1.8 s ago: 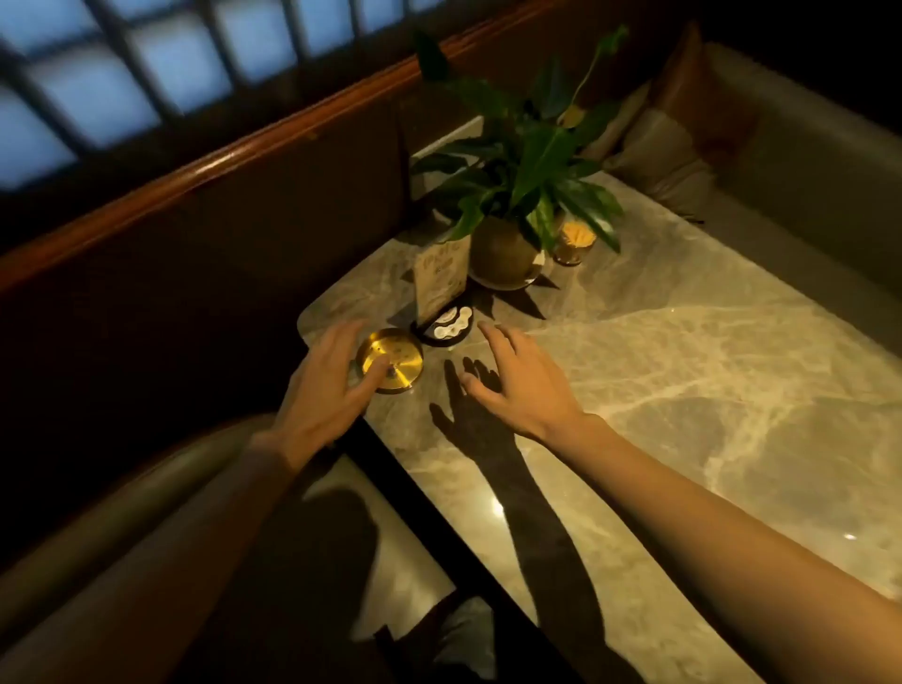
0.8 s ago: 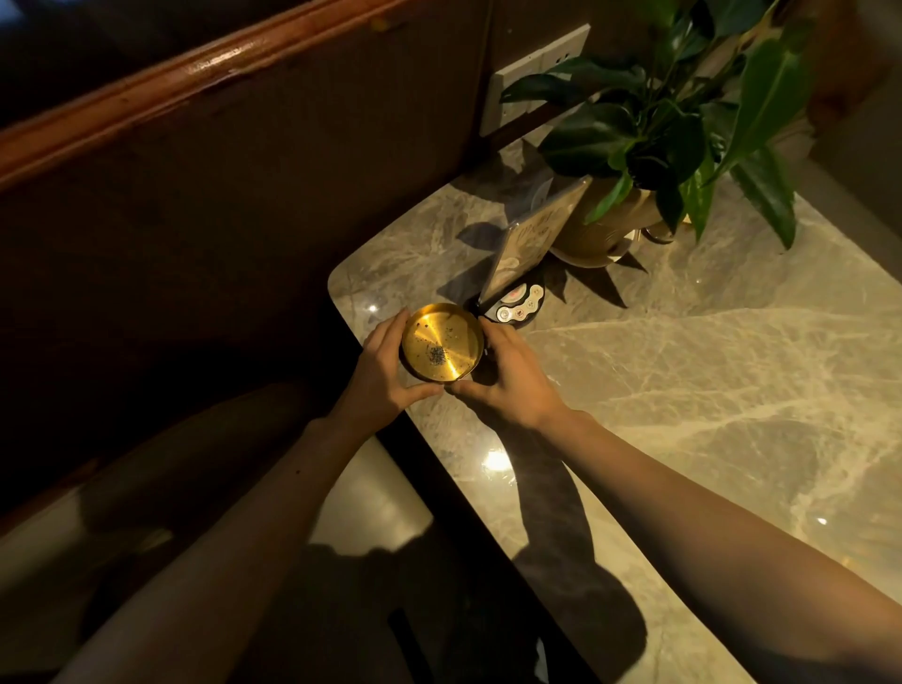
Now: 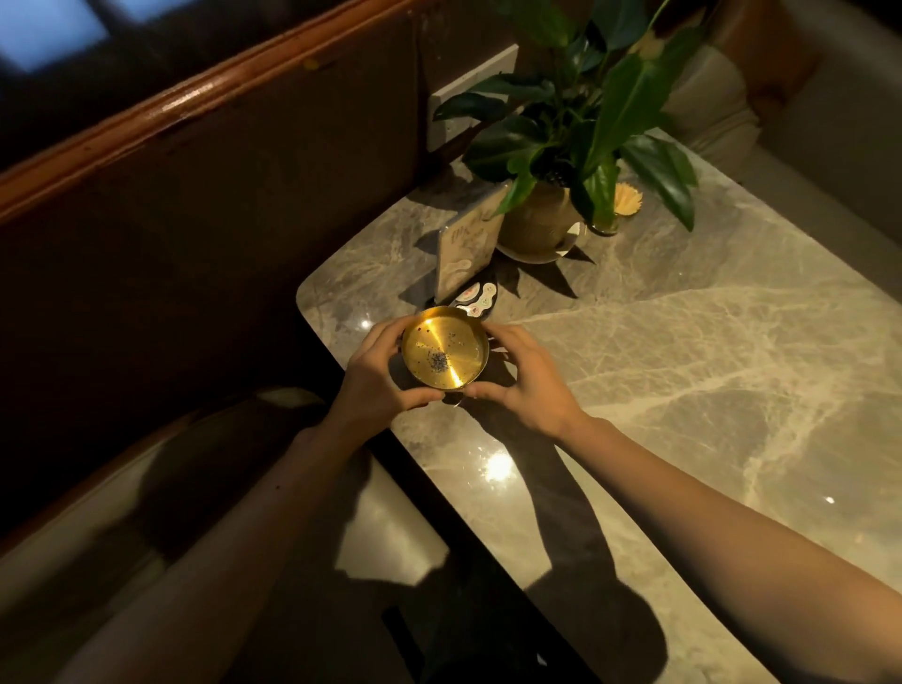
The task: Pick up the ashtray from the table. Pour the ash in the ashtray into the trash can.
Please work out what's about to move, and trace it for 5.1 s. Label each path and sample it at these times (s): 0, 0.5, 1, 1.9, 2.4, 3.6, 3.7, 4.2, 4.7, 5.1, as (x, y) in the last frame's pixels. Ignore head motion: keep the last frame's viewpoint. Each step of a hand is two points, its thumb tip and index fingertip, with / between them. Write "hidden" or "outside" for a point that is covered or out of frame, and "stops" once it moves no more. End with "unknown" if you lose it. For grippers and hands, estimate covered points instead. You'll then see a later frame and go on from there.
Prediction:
round gold metal ashtray: (445, 348) (615, 405) outside outside outside outside outside outside outside outside
left hand: (441, 402)/(416, 324) (606, 468)/(600, 364) outside outside outside outside outside outside outside outside
right hand: (462, 392)/(477, 326) (642, 466)/(668, 384) outside outside outside outside outside outside outside outside

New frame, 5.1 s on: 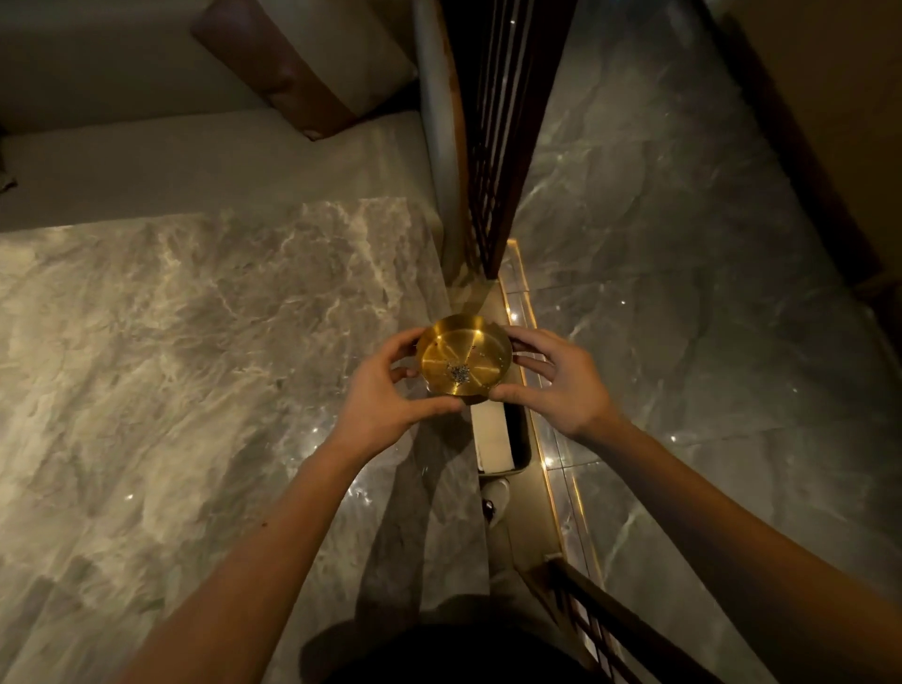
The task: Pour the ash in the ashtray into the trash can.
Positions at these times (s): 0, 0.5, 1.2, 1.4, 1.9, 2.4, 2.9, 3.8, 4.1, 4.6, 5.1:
round gold metal ashtray: (464, 357) (511, 399) (559, 412) (548, 420) (528, 430) (514, 429) (502, 433) stops
left hand: (464, 408)/(435, 332) (509, 434)/(485, 376) (573, 430)/(542, 405) (563, 437)/(535, 418) (540, 443)/(519, 432) (518, 442)/(509, 430) (507, 435)/(490, 434) (491, 430)/(486, 434) (495, 439)/(481, 432) (507, 448)/(482, 422) (505, 453)/(484, 415)
right hand: (493, 399)/(502, 334) (540, 427)/(546, 385) (584, 420)/(571, 399) (572, 427)/(558, 407) (547, 435)/(538, 420) (530, 432)/(523, 424) (518, 429)/(514, 429) (508, 421)/(509, 432) (508, 421)/(509, 430) (516, 432)/(509, 427) (517, 433)/(508, 429)

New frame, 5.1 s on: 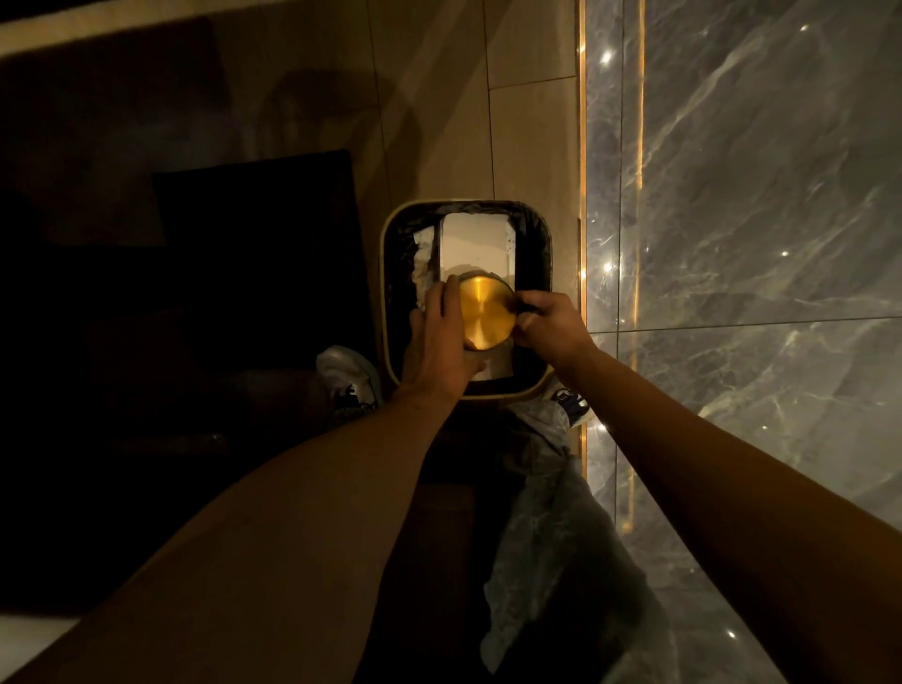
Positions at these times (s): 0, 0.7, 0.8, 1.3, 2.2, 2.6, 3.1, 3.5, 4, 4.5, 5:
left hand: (486, 360)/(452, 276) (484, 358)/(471, 271) (483, 356)/(467, 272) (486, 357)/(460, 274) (487, 362)/(467, 278) (489, 365)/(464, 281) (492, 361)/(464, 276) (497, 361)/(467, 276) (498, 367)/(467, 285) (502, 368)/(469, 287) (491, 365)/(462, 282)
right hand: (519, 322)/(504, 308) (531, 325)/(507, 318) (530, 325)/(506, 316) (533, 356)/(497, 301) (499, 358)/(491, 304) (497, 360)/(492, 308) (493, 363)/(489, 310) (492, 362)/(488, 308) (492, 359)/(488, 306) (498, 360)/(491, 307) (513, 322)/(505, 296)

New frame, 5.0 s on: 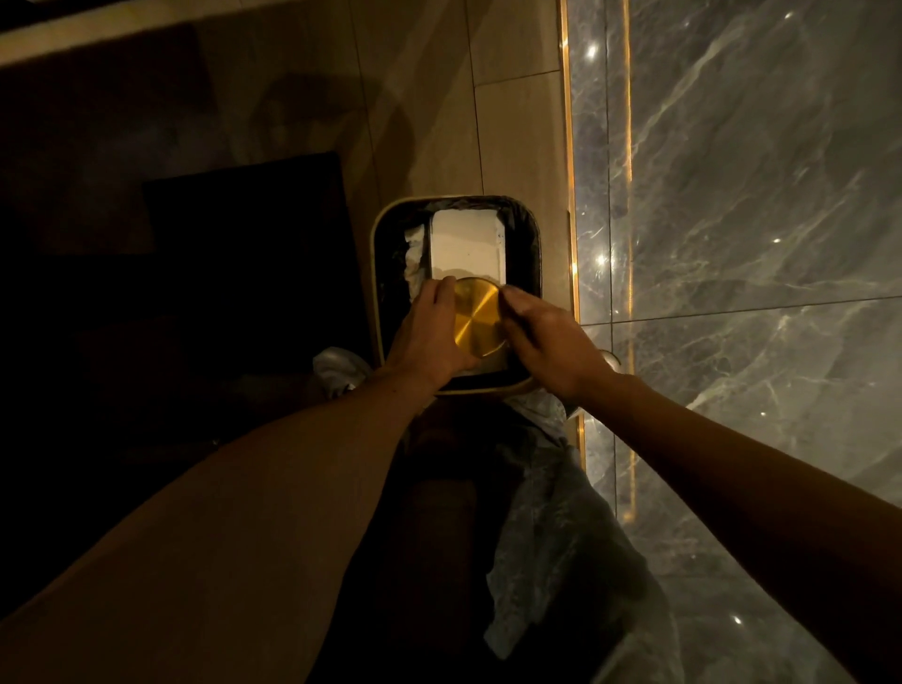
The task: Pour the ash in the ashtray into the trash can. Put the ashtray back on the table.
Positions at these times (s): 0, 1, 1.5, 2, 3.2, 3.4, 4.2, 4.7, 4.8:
round gold metal ashtray: (474, 317) (530, 384) (540, 401) hidden hidden hidden hidden hidden hidden
left hand: (485, 359)/(453, 278) (510, 351)/(498, 354) (507, 379)/(481, 324) unknown
right hand: (504, 316)/(496, 290) (572, 356)/(557, 354) (624, 344)/(594, 368) unknown

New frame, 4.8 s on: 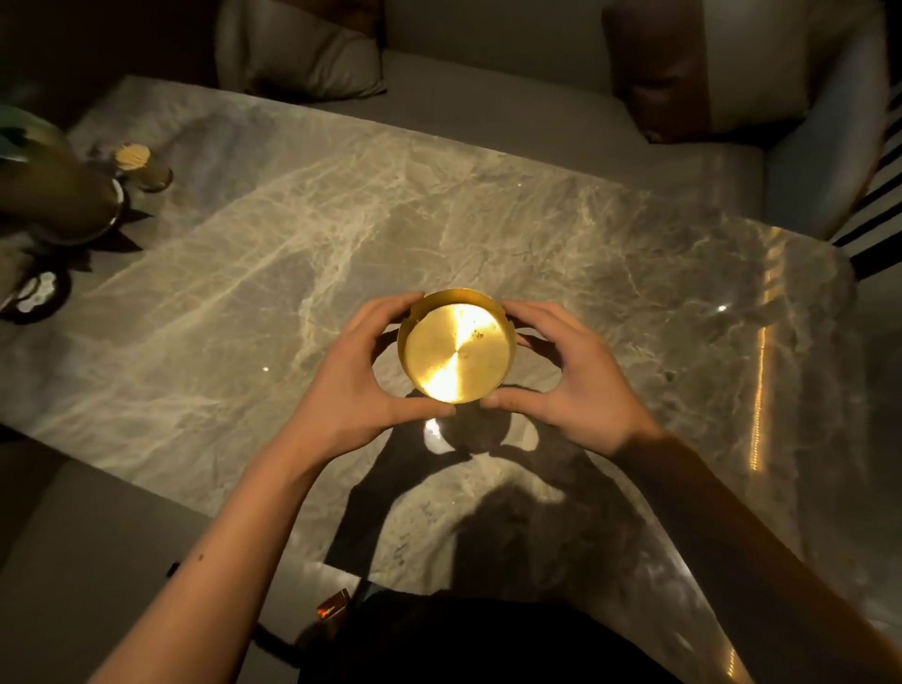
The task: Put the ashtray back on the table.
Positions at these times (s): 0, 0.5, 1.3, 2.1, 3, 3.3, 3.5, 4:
round gold metal ashtray: (457, 346) (262, 307) outside outside outside outside outside outside
left hand: (458, 410)/(430, 298) (262, 364)/(246, 273) outside outside outside outside outside outside
right hand: (479, 404)/(494, 306) (290, 357)/(306, 278) (18, 335)/(36, 278) outside/(6, 325) outside/(10, 323) outside/(8, 322) outside/(8, 321) (10, 344)/(31, 329)

